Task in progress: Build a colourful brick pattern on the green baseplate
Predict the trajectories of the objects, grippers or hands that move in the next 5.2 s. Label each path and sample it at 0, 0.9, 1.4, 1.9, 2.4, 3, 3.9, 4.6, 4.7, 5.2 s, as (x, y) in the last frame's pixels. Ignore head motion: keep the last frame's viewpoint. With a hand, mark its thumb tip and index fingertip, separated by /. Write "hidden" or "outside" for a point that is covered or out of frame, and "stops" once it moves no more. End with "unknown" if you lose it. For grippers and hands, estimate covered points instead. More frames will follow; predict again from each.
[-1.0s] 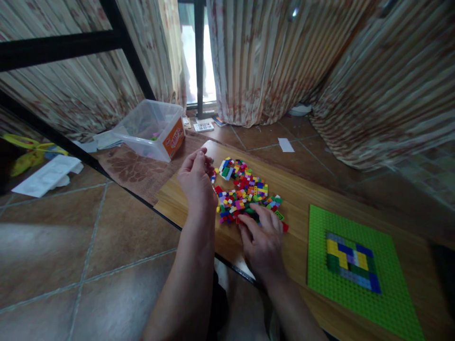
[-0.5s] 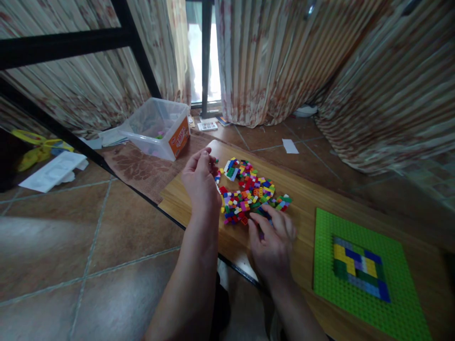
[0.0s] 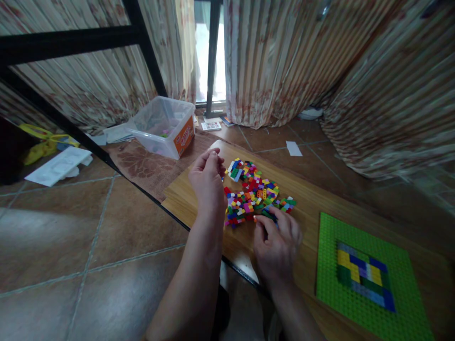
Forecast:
small red brick: hidden hidden (269, 219) (361, 246) (368, 275) (357, 275) hidden hidden hidden hidden
left hand: (217, 152)/(220, 152) (225, 150)/(224, 152) (236, 155)/(238, 154) (285, 178)/(281, 176) (351, 266)/(357, 269) (345, 267)/(353, 272) (369, 305)/(371, 281) (371, 303)/(369, 280) (369, 302)/(370, 281) (359, 285)/(365, 266)
right hand: (261, 223)/(256, 219) (248, 220)/(248, 220) (272, 220)/(264, 216) (367, 252)/(355, 240) (372, 282)/(362, 274) (362, 277)/(357, 273) (428, 280)/(406, 271) (385, 266)/(378, 262) (383, 265)/(377, 261) (377, 262)/(375, 256)

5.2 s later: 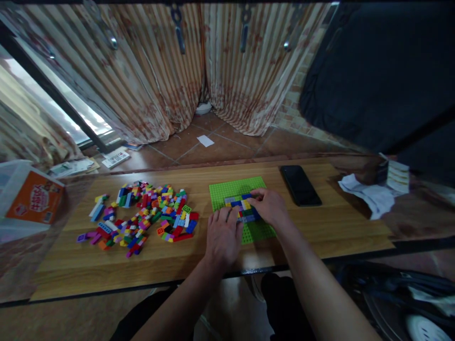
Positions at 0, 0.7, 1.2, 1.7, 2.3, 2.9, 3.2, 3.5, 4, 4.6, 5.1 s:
dark green brick: hidden hidden hidden hidden hidden hidden hidden hidden hidden (112, 204) (223, 181)
left hand: (240, 223)/(239, 208) (214, 213)/(219, 200) (179, 193)/(178, 187) (134, 195)/(132, 192) (27, 220)/(31, 219) outside outside/(0, 230) (3, 232)/(0, 230) (7, 227)/(7, 225) (17, 220)/(17, 218) (128, 189)/(130, 186)
right hand: (249, 199)/(250, 195) (253, 189)/(250, 187) (213, 196)/(223, 180) (210, 201)/(220, 184) (215, 202)/(221, 185) (177, 210)/(187, 192) (155, 212)/(170, 196) (132, 208)/(141, 194) (118, 211)/(118, 199) (111, 209)/(109, 199) (219, 187)/(225, 178)

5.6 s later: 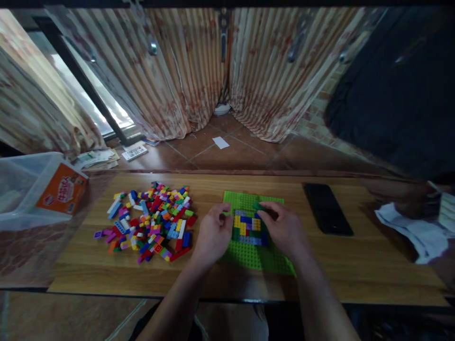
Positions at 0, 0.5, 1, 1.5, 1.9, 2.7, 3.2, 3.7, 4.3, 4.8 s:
dark green brick: (257, 207) (249, 212) stops
left hand: (234, 217)/(235, 208) (235, 219)/(240, 205) (234, 223)/(243, 208) (237, 227)/(242, 210) (236, 229)/(242, 210) (236, 212)/(241, 212) (241, 211)/(245, 213) (241, 211)/(244, 212) (241, 211)/(244, 213) (238, 209)/(243, 216)
right hand: (260, 211)/(257, 206) (250, 216)/(245, 212) stops

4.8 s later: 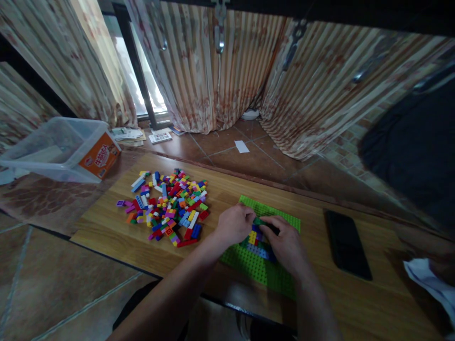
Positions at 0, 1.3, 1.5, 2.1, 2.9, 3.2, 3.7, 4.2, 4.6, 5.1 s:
left hand: (252, 215)/(255, 223) (245, 217)/(253, 222) (245, 218)/(253, 221) (255, 219)/(255, 220) (247, 212)/(252, 210) (245, 213)/(252, 210) (239, 213)/(246, 212) (208, 193)/(213, 190) (155, 184)/(159, 182) (166, 192)/(166, 189)

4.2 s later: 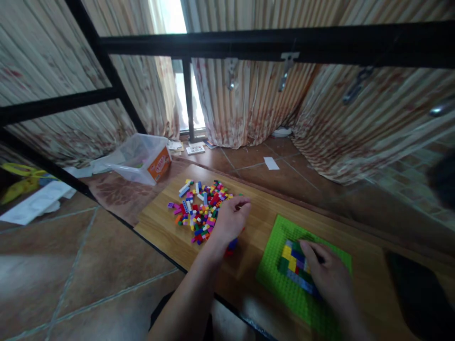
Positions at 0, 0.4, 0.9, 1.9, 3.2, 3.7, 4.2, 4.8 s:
long light blue brick: (205, 198) hidden hidden (284, 236) (318, 244) (314, 245) (311, 247) (311, 246)
left hand: (249, 206)/(253, 203) (200, 191)/(203, 189) (206, 199)/(206, 196) (274, 237)/(276, 236) (286, 236)/(286, 232) (288, 241)/(291, 238) (288, 242)/(290, 238) (289, 245)/(291, 241)
right hand: (301, 244)/(296, 246) (296, 251)/(291, 245) (293, 247)/(289, 241) (323, 241)/(313, 237) (329, 251)/(319, 247) (322, 251)/(314, 247) stops

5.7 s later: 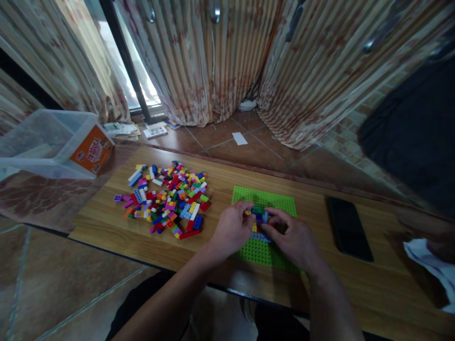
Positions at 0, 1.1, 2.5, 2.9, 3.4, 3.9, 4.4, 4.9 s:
left hand: (252, 216)/(256, 208) (252, 216)/(255, 208) (178, 180)/(180, 176) (179, 200)/(184, 192) (183, 201)/(184, 188) (184, 189)/(185, 183) (209, 200)/(209, 190) (188, 198)/(194, 193)
right hand: (264, 224)/(262, 212) (262, 219)/(262, 210) (275, 212)/(272, 208) (262, 213)/(260, 210) (259, 211)/(256, 209) (256, 212)/(252, 210) (222, 221)/(215, 216) (196, 227)/(189, 222)

